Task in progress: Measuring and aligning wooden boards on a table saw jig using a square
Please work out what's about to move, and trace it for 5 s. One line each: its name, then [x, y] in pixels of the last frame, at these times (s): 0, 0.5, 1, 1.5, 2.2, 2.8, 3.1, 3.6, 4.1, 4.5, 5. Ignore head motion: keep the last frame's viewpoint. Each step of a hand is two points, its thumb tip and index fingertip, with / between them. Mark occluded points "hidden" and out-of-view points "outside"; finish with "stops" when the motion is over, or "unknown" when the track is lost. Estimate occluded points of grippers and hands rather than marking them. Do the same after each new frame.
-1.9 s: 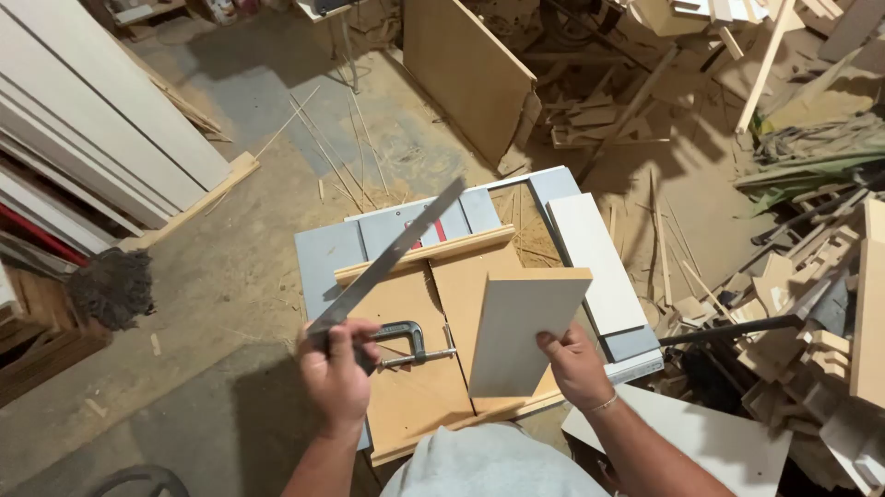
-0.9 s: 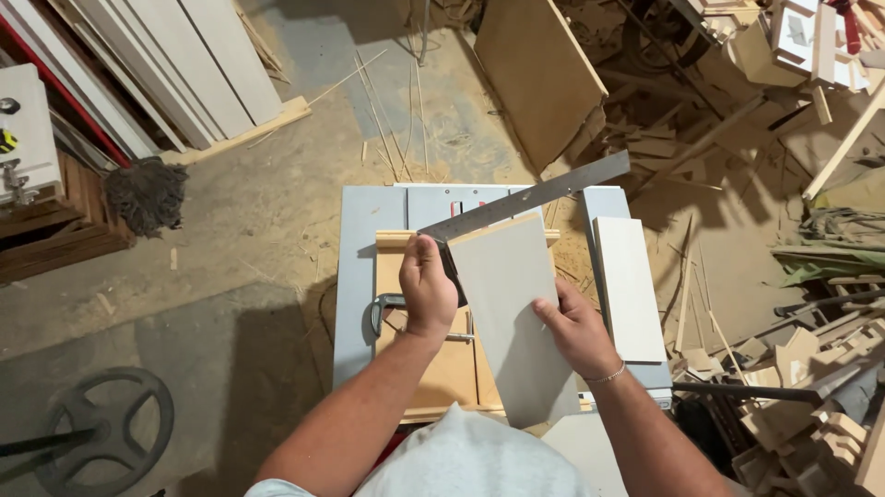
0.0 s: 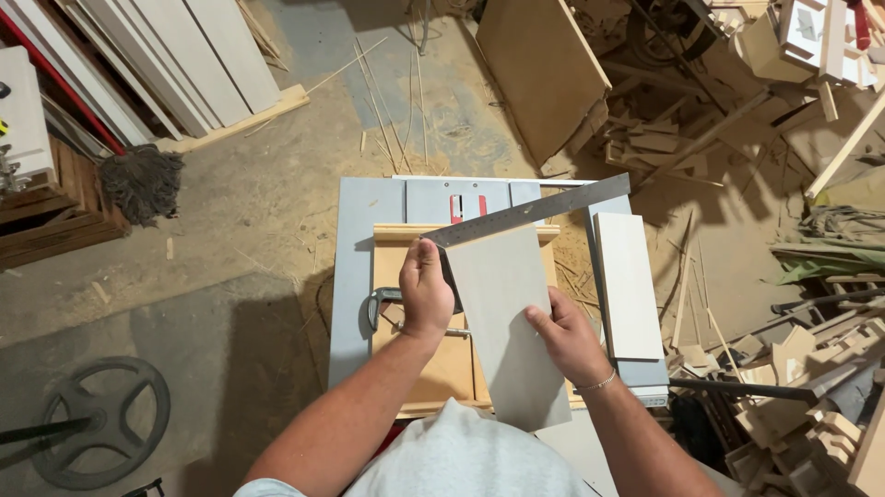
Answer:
metal try square: [507, 218] [507, 221] [447, 206] [365, 277] [419, 226] [434, 220] stops
white wooden board: [507, 320] [506, 322] [516, 306] [509, 365] [488, 384] stops
white wooden board: [628, 286] [628, 286] [628, 286] [628, 286] [628, 286] [634, 280] [615, 280] [639, 269] [531, 310] [472, 324] [496, 354]
left hand: [424, 242]/[433, 264] [419, 246]/[431, 266] [381, 237]/[402, 250] [307, 320]/[320, 320] [379, 253]/[385, 257] [404, 249]/[378, 250] [391, 252]/[367, 254] [548, 327]/[550, 344] [438, 309]/[438, 305] [350, 299]/[373, 298] [308, 313]/[394, 304]
right hand: [531, 308]/[527, 297] [526, 309]/[523, 300] [532, 297]/[528, 278] [482, 347]/[479, 331] [569, 305]/[584, 294] [623, 317]/[670, 298] [625, 334]/[668, 305] [633, 347]/[588, 285] [629, 317]/[623, 338] [600, 340]/[601, 321] [594, 369]/[591, 353]

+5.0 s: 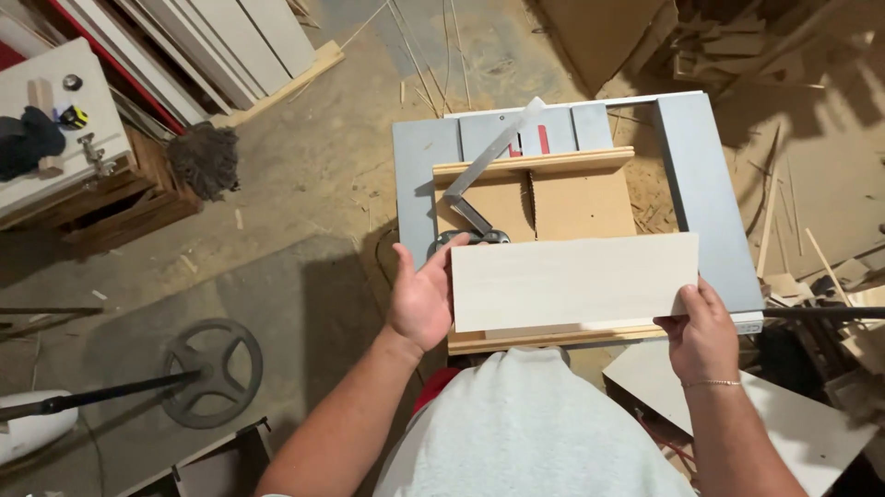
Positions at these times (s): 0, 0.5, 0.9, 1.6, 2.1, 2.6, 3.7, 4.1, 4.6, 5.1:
white wooden board: [574, 282] [586, 290] [617, 275] [591, 251] [590, 269] [589, 282] [580, 273] [575, 273] [597, 278] [547, 246]
left hand: [392, 246]/[470, 235] [443, 243]/[496, 236] [587, 264]/[562, 209] [478, 232]/[482, 233] [462, 236]/[467, 244] [473, 249]/[473, 240] [477, 261]/[465, 223] [475, 270]/[460, 228] [481, 259]/[491, 225] [452, 244]/[447, 241]
right hand: [686, 287]/[679, 273] [682, 282]/[676, 283] [671, 267]/[662, 276] [737, 242]/[726, 240] [744, 232]/[745, 244] [731, 246]/[718, 213] [715, 236]/[705, 225] [717, 239]/[713, 228] [737, 237]/[726, 229] [686, 258]/[697, 285]

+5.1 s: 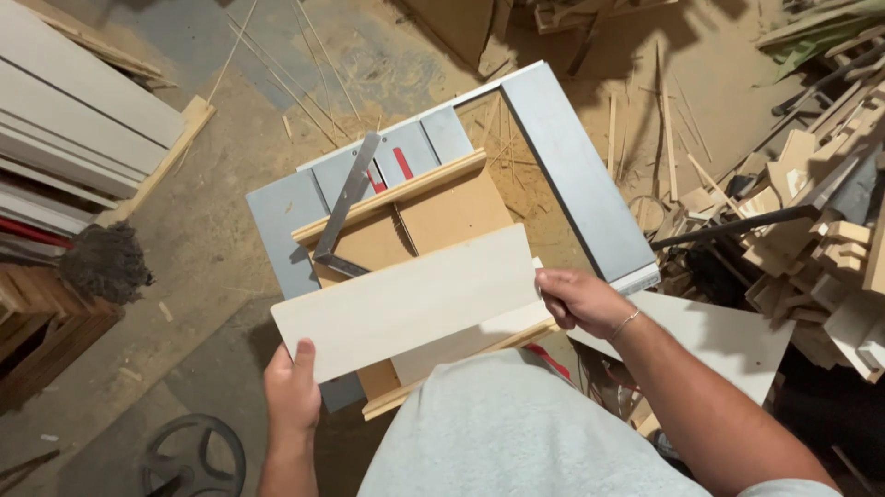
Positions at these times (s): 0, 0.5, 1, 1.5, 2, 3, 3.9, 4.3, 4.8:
white wooden board: [408, 301] [414, 301] [426, 298] [436, 297] [448, 311] [469, 309] [471, 323] stops
left hand: [305, 339]/[309, 329] [263, 353]/[311, 325] [245, 381]/[317, 316] [331, 354]/[331, 325] [327, 351]/[344, 335] [393, 353]/[389, 344] [399, 357]/[394, 362] [399, 359]/[394, 367] [394, 366]/[391, 371]
right hand: [536, 275]/[553, 300] [541, 276]/[538, 292] [545, 268]/[560, 290] [547, 269]/[565, 295] [557, 268]/[541, 257] [546, 288]/[551, 264] [547, 295]/[554, 294] [554, 293]/[561, 300] [539, 295]/[552, 296]

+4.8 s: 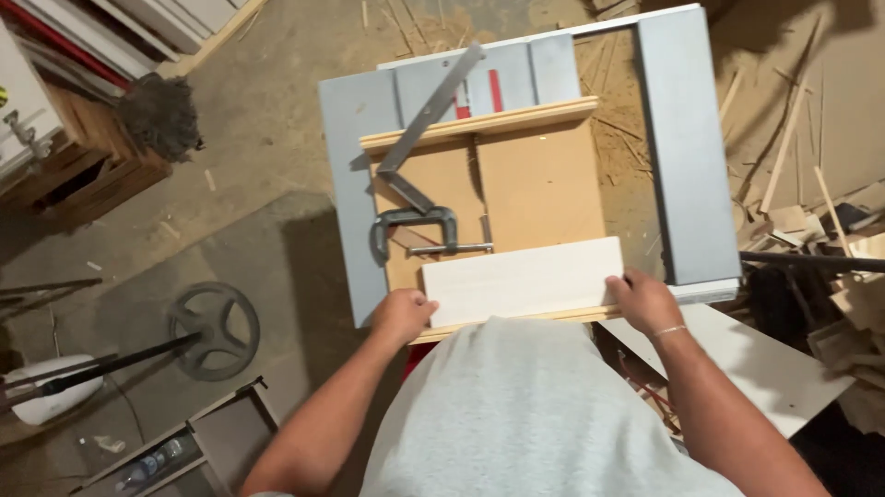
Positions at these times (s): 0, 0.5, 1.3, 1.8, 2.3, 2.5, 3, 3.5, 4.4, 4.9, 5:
left hand: [436, 305]/[430, 308] [428, 309]/[423, 313] [427, 309]/[422, 303] [428, 311]/[420, 302] [431, 297]/[428, 304] [431, 295]/[428, 305] [428, 297]/[419, 307] [433, 305]/[428, 308] [423, 293]/[421, 288] [430, 299]/[423, 293] [432, 297]/[425, 291]
right hand: [608, 278]/[618, 282] [596, 283]/[608, 280] [597, 284]/[613, 274] [600, 291]/[618, 281] [614, 291]/[623, 298] [621, 289]/[630, 298] [630, 279]/[628, 281] [604, 280]/[620, 265] [589, 277]/[618, 251] [514, 279]/[520, 248] [504, 275]/[509, 247]

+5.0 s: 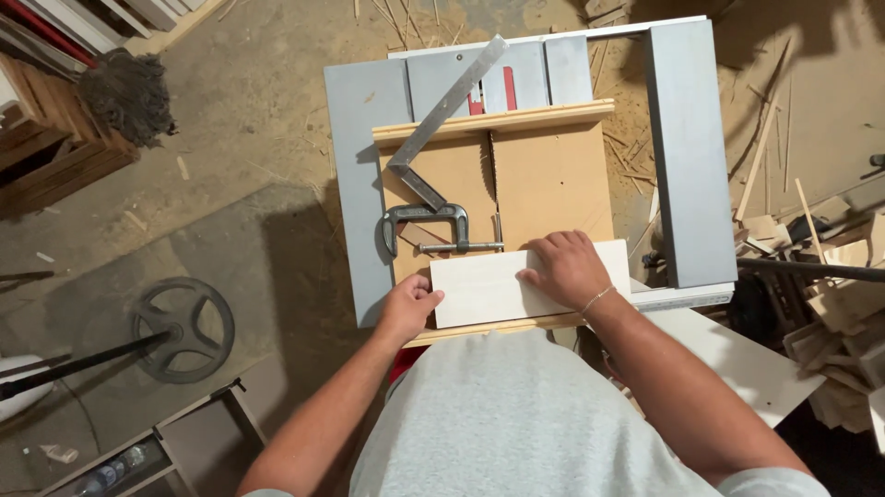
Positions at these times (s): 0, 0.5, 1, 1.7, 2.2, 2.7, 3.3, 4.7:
white wooden board: [528, 283] [528, 273] [542, 255] [570, 316] [576, 323] [581, 322] [579, 316] [605, 167]
left hand: [444, 296]/[436, 290] [422, 266]/[436, 264] [434, 257]/[443, 239] [509, 270]/[509, 278] [521, 272]/[521, 286] [512, 274]/[495, 271] [519, 269]/[522, 257] [559, 186]/[551, 182]
right hand: [522, 275]/[526, 246] [526, 246]/[544, 238] [557, 223]/[571, 229] [573, 281]/[566, 301] [573, 298]/[558, 313] [583, 293]/[569, 313] [593, 284]/[583, 304] [622, 205]/[608, 204]

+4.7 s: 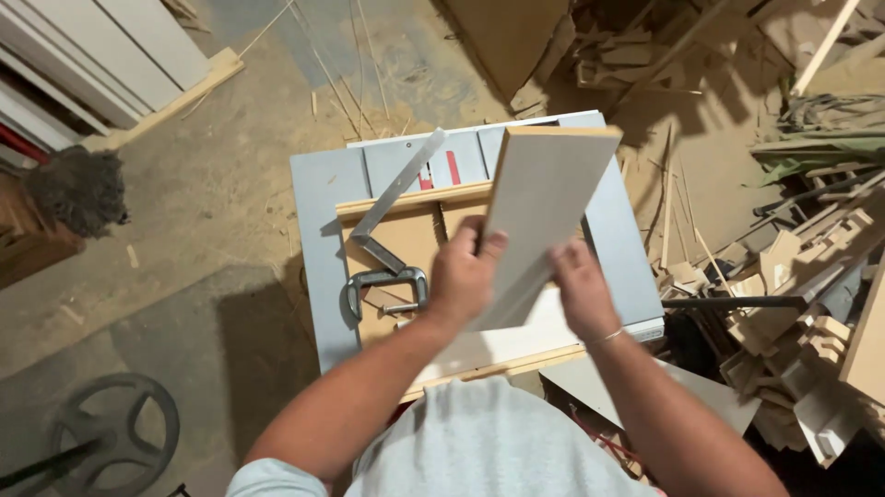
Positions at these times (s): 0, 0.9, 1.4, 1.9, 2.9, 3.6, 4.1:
metal try square: [393, 191] [393, 191] [393, 191] [393, 191] [392, 196] [417, 250] [414, 212]
white wooden board: [536, 221] [303, 306] [396, 335] [496, 366] [346, 467] [291, 417] [352, 342]
left hand: [501, 237]/[495, 235] [294, 267]/[295, 281] unknown
right hand: [555, 251]/[545, 253] [485, 317]/[479, 310] [590, 345]/[584, 340] [591, 371]/[584, 365] [364, 273]/[356, 225] [466, 270]/[458, 287] [469, 299]/[464, 297]

